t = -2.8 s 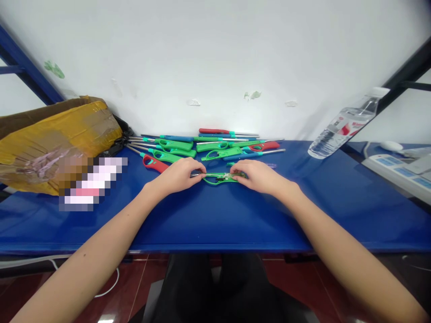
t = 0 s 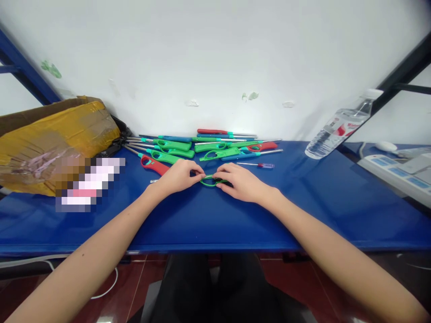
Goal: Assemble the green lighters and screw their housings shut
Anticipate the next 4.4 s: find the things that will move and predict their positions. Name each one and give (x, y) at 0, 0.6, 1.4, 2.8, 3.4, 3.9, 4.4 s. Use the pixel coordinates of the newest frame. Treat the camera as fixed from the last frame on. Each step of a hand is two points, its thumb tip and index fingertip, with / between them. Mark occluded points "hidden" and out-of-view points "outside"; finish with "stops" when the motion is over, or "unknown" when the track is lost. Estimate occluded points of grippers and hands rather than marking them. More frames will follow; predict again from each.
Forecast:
left hand: (203, 175)/(205, 177) (202, 177)/(204, 178) (201, 177)/(205, 179) (211, 189)/(209, 180) stops

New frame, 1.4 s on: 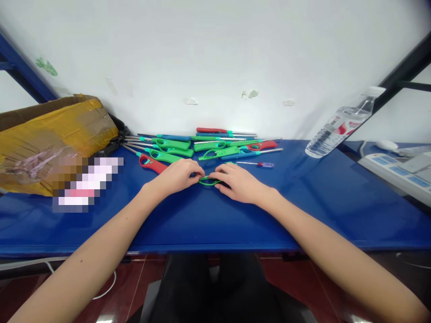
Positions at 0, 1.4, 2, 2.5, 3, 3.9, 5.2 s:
left hand: (200, 176)/(204, 179) (210, 189)/(208, 179) (210, 189)/(209, 179) (209, 189)/(208, 178) (207, 188)/(206, 179) (190, 178)/(194, 178) (192, 178)/(201, 177)
right hand: (217, 185)/(208, 179) (219, 186)/(213, 181) (217, 187)/(214, 179) (217, 186)/(214, 179) (218, 185)/(213, 179) (217, 186)/(212, 181) (225, 181)/(215, 180)

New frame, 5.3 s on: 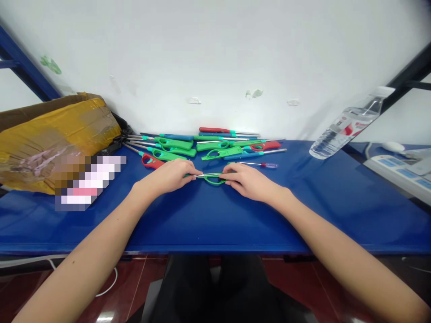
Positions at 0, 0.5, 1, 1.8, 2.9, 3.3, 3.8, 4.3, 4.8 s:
left hand: (195, 177)/(204, 176) (195, 177)/(201, 180) (199, 176)/(205, 176) (210, 180)/(214, 178) (215, 181)/(218, 177) (217, 181)/(219, 178) (218, 183)/(218, 178) (217, 184)/(219, 178) (217, 184)/(213, 178)

